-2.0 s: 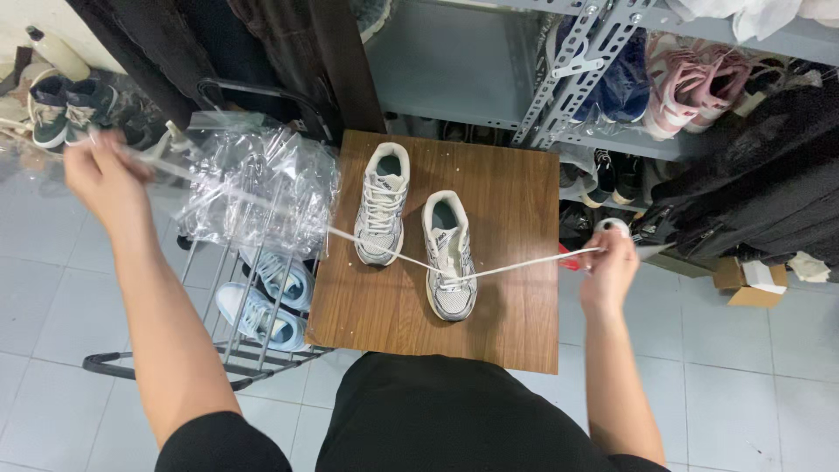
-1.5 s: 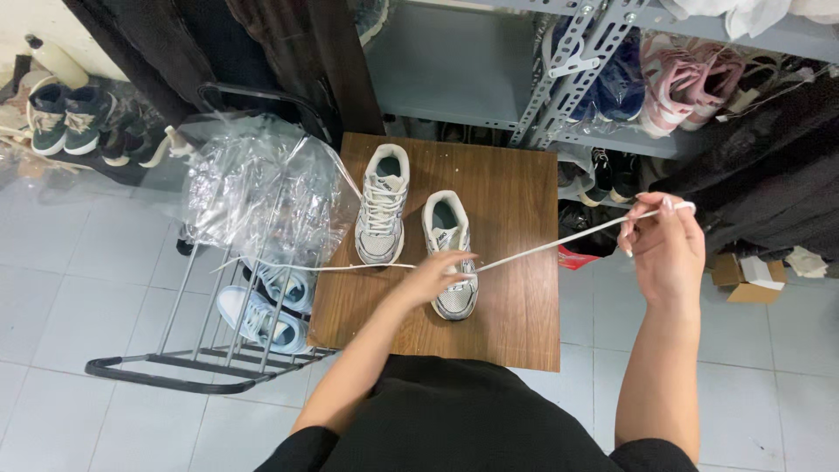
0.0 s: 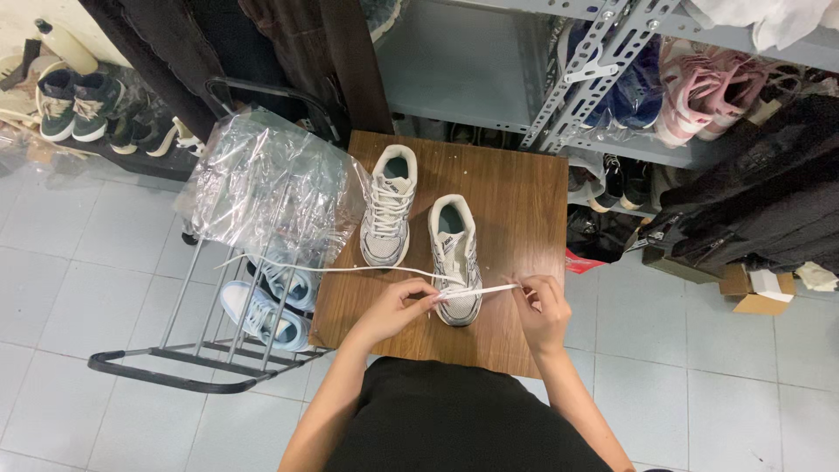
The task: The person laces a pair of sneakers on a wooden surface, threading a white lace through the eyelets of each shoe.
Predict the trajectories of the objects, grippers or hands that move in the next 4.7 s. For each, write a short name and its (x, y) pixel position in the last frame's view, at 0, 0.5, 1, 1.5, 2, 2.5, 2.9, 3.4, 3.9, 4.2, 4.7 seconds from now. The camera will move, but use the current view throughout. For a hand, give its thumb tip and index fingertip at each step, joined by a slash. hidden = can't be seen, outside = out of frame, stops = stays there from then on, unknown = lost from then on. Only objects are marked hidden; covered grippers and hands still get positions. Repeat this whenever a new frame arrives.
white shoelace: (456, 291) (446, 293) (437, 297) (438, 295) (451, 293) (439, 294) (440, 293) (435, 261) (387, 262) stops
left hand: (436, 301)/(442, 300) (402, 310)/(405, 310) (375, 314)/(384, 322) (374, 313)/(380, 319) (446, 284)/(450, 272) (459, 285)/(463, 278) (462, 283)/(461, 282) (348, 229)/(352, 225) (212, 232)/(211, 239) (213, 231)/(214, 237) (220, 224)/(226, 226)
right hand: (516, 285)/(524, 283) (510, 288)/(519, 288) (506, 286)/(512, 278) (520, 282)/(524, 282) (482, 281)/(483, 281) (476, 279)/(479, 273) (474, 276)/(477, 260) (486, 272)/(480, 265) (478, 279)/(470, 267) (473, 280)/(470, 268) (464, 287)/(467, 276)

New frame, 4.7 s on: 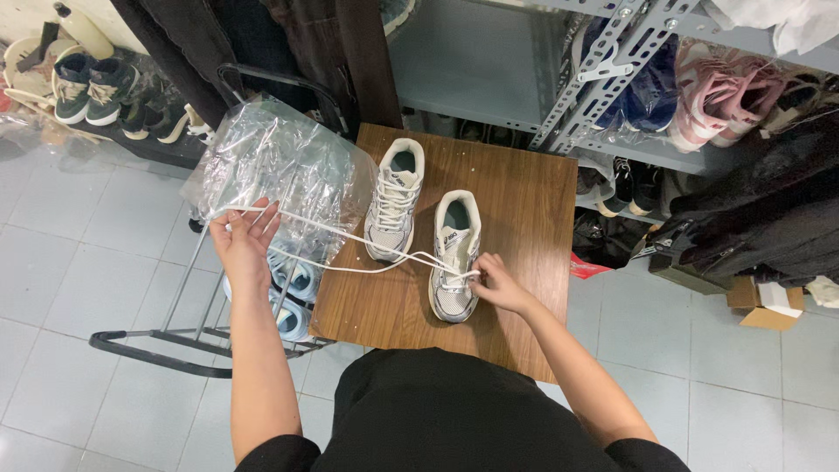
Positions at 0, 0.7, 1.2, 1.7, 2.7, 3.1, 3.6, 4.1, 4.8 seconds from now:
white shoelace: (400, 257) (397, 249) (477, 274) (452, 270) (447, 270) (446, 274) (433, 286) (438, 283) (440, 284)
left hand: (232, 212)/(237, 214) (195, 215)/(195, 213) (419, 274)/(416, 271) (374, 264)/(367, 255) (368, 244)/(372, 238) (414, 263)/(418, 249) (433, 281)/(433, 272) stops
right hand: (470, 286)/(474, 275) (469, 257)/(471, 255) (670, 209)/(645, 218) (484, 275)/(481, 258) (474, 294)/(471, 289) (459, 300)/(454, 288) (413, 293)/(400, 272) (453, 280)/(453, 273) (453, 281)/(452, 273)

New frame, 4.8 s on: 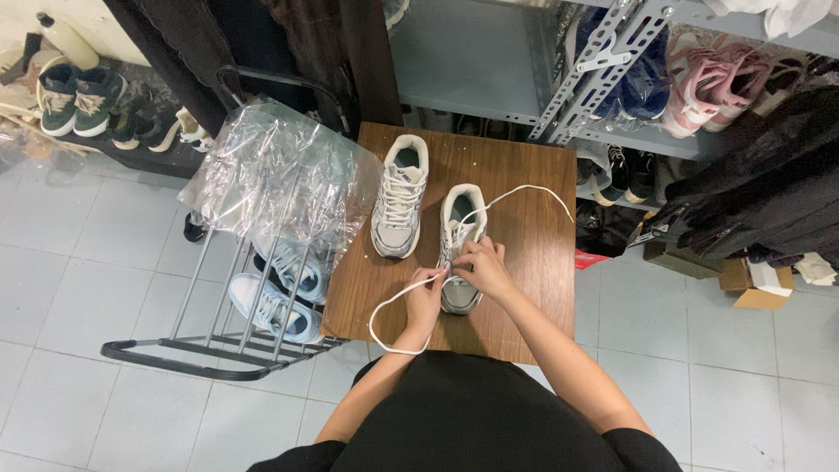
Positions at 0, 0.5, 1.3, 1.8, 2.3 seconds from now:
white shoelace: (444, 278) (446, 275) (504, 250) (512, 262) (500, 265)
left hand: (442, 273)/(441, 271) (442, 266)/(444, 262) (445, 268)/(448, 259) (452, 278)/(456, 263) (456, 268)/(454, 263)
right hand: (457, 275)/(456, 267) (457, 273)/(456, 267) (663, 209)/(661, 213) (638, 225)/(666, 224) (500, 266)/(501, 262)

